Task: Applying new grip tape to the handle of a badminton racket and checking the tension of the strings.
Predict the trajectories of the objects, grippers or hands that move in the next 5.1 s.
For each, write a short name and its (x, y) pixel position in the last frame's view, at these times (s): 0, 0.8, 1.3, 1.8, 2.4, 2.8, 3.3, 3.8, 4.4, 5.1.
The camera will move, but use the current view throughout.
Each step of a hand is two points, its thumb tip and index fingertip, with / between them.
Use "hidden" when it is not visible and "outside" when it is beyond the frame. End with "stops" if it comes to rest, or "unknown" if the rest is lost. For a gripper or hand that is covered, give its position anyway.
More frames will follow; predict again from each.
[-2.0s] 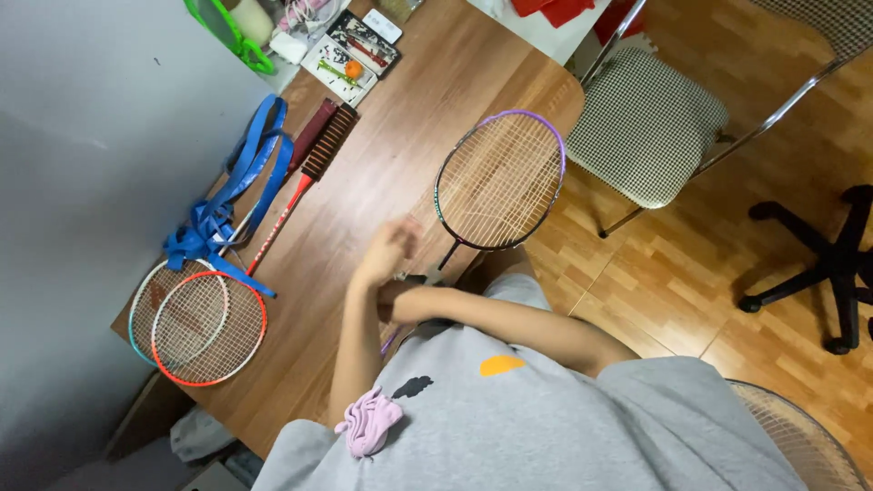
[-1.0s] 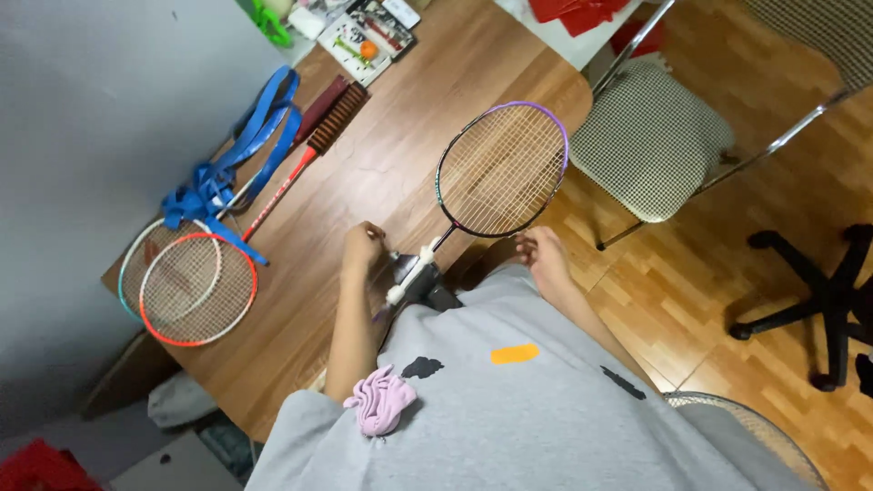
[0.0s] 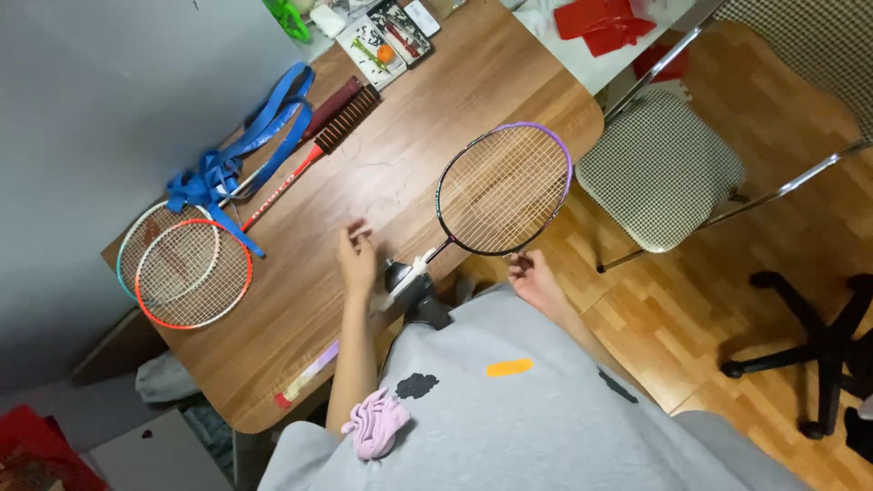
thin yellowish racket string: (516, 258) (503, 281) (540, 300) (504, 283) (559, 269) (499, 274) (493, 226) (500, 216) (446, 171) (419, 229)
left hand: (361, 236)/(360, 221) (500, 302)/(510, 303) (527, 310)/(527, 291) (499, 296)/(497, 292) (523, 251)/(537, 247) (511, 312)/(504, 313) (437, 180)/(436, 177) (448, 169)/(450, 173) (431, 159)/(424, 153) (404, 223)/(416, 229)
right hand: (526, 251)/(522, 254) (520, 270)/(508, 263) (554, 312)/(559, 312) (522, 287)/(507, 272) (610, 300)/(621, 304) (523, 266)/(511, 260) (558, 257)/(554, 256) (563, 260)/(560, 263) (567, 229)/(579, 217) (404, 254)/(394, 255)

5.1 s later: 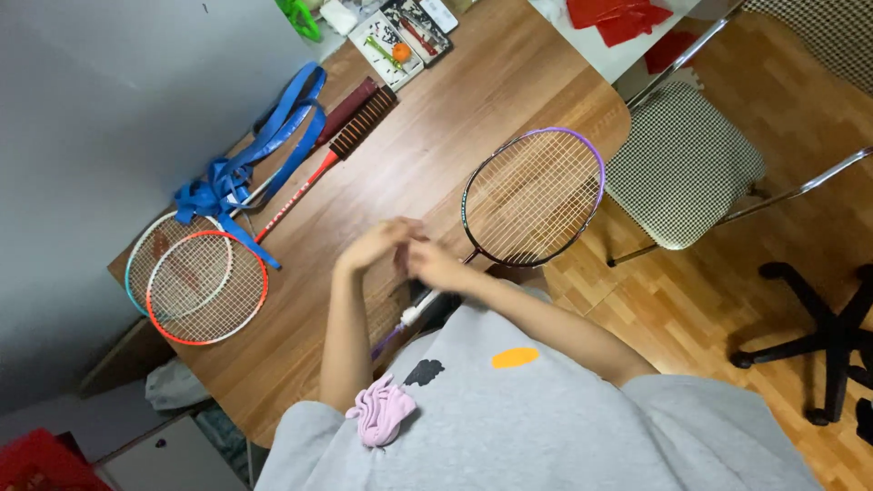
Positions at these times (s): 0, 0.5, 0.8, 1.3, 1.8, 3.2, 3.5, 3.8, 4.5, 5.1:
thin yellowish racket string: (426, 237) (365, 211) (433, 256) (347, 220) (420, 199) (529, 269) (527, 302) (524, 296) (523, 311) (538, 287)
left hand: (410, 231)/(422, 237) (278, 218)/(289, 218) (430, 241)/(443, 234) (266, 216)/(284, 215) (337, 212)/(325, 198) (534, 290)/(544, 283) (524, 344)/(529, 340) (535, 340)/(521, 308) (488, 339)/(493, 339) (520, 292)/(528, 295)
right hand: (410, 262)/(401, 264) (449, 188)/(440, 192) (403, 300)/(392, 302) (409, 226)/(403, 226) (507, 188)/(508, 160) (548, 269)/(548, 277) (543, 267)/(536, 278) (552, 270)/(543, 285) (557, 262)/(555, 268) (554, 296)/(550, 286)

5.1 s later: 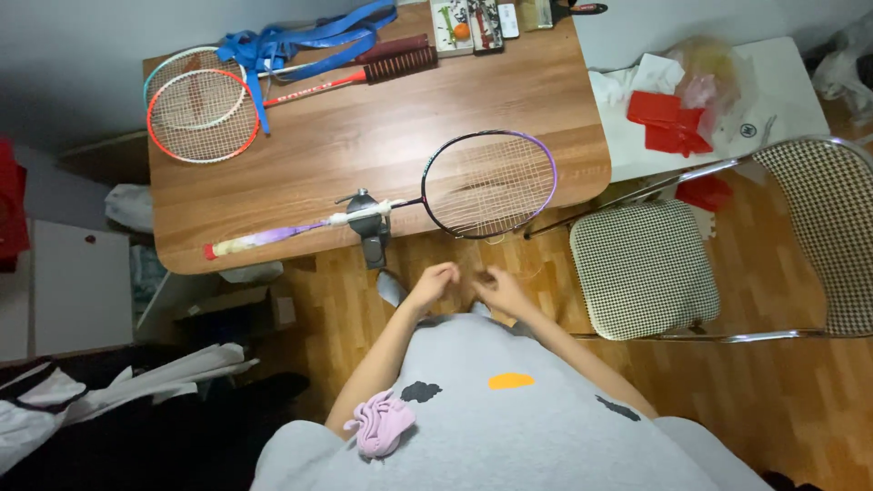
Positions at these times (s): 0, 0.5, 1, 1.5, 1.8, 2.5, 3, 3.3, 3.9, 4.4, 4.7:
thin yellowish racket string: (467, 274) (455, 303) (492, 261) (483, 172) (481, 135) (473, 144) (469, 133) (469, 136) (457, 156) (406, 147) (405, 173)
left hand: (451, 272)/(456, 279) (406, 297)/(410, 297) (488, 261)/(492, 256) (480, 153)/(486, 160) (475, 130)/(473, 130) (469, 135)/(467, 135) (469, 129)/(468, 133) (478, 132)/(472, 145) (452, 147)/(454, 145) (381, 125)/(384, 125) (403, 154)/(413, 155)
right hand: (472, 284)/(476, 276) (513, 283)/(517, 297) (515, 304)/(510, 277) unknown

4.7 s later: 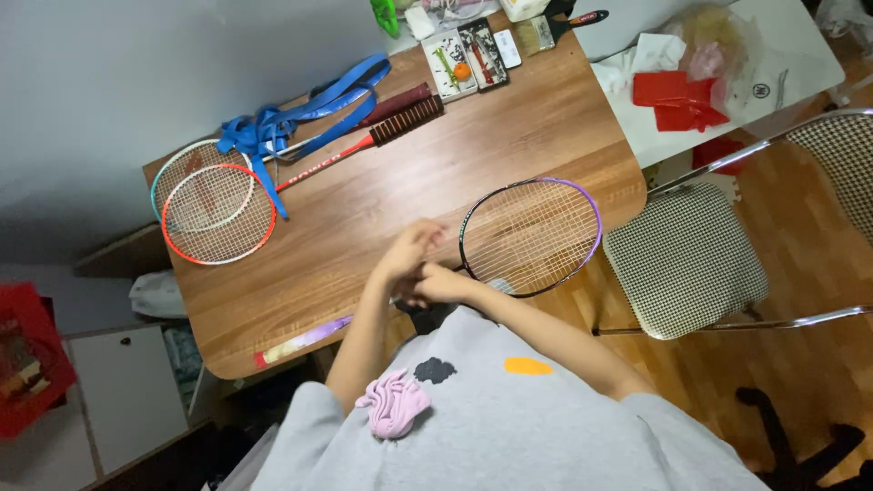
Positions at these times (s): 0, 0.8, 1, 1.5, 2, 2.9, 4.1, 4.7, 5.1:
thin yellowish racket string: (436, 252) (398, 230) (371, 206) (398, 206) (400, 195) (538, 285) (558, 293) (560, 322) (558, 320)
left hand: (432, 236)/(442, 234) (375, 223)/(377, 213) (295, 208)/(289, 198) (339, 207)/(335, 201) (350, 183)/(359, 180) (451, 253)/(454, 256) (550, 309)/(558, 302) (544, 316)/(558, 310) (561, 323)/(560, 308)
right hand: (410, 284)/(405, 290) (426, 241)/(418, 233) (468, 213)/(461, 204) (448, 221)/(440, 207) (486, 252)/(487, 266) (541, 280)/(538, 286) (561, 292)/(559, 287) (563, 347)/(560, 354) (563, 352)/(555, 351)

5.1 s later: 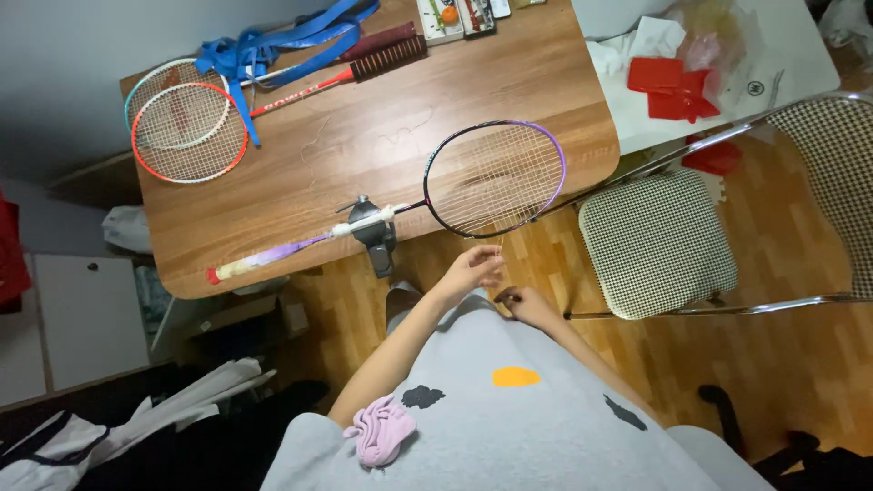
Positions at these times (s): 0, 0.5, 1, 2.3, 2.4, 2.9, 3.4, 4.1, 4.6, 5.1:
thin yellowish racket string: (501, 266) (469, 268) (462, 275) (516, 262) (517, 265) (465, 261) (521, 270) (450, 146) (450, 134) (463, 134)
left hand: (497, 262)/(501, 251) (446, 274)/(454, 282) (428, 256)/(434, 259) (490, 248)/(492, 249) (498, 238)/(509, 242) (431, 275)/(434, 277) (426, 252)/(430, 254) (431, 149)/(437, 152) (444, 129)/(445, 128) (467, 130)/(464, 140)
right hand: (504, 301)/(497, 302) (502, 259)/(483, 252) (547, 285)/(548, 293) (549, 298)/(554, 304) (542, 302)/(549, 306) (521, 235)/(505, 235) (676, 277)/(675, 293) (470, 150)/(476, 142) (456, 136)/(463, 137) (457, 133)/(463, 133)

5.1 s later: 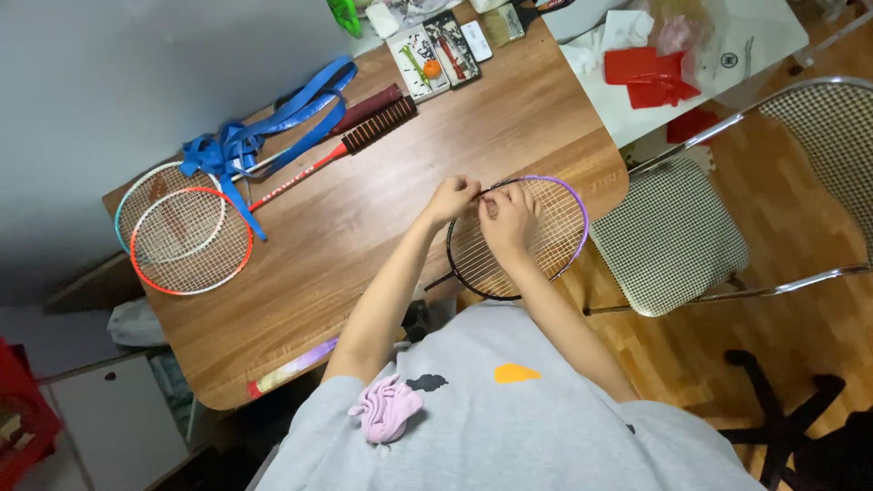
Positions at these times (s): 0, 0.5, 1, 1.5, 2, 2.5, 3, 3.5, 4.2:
thin yellowish racket string: (480, 195) (436, 205) (409, 245) (399, 256) (363, 211) (375, 202) (386, 215) (399, 182) (392, 181)
left hand: (479, 186)/(477, 194) (414, 177)/(419, 178) (401, 235)/(411, 235) (388, 241)/(388, 235) (260, 210)/(258, 203) (258, 220)/(260, 213) (409, 231)/(415, 236) (356, 197)/(348, 186) (370, 249)/(375, 238)
right hand: (480, 202)/(486, 200) (458, 211)/(451, 202) (395, 278)/(386, 278) (392, 285)/(381, 287) (444, 214)/(438, 207) (443, 204)/(439, 198) (395, 302)/(380, 299) (561, 255)/(574, 250) (548, 256)/(537, 266)

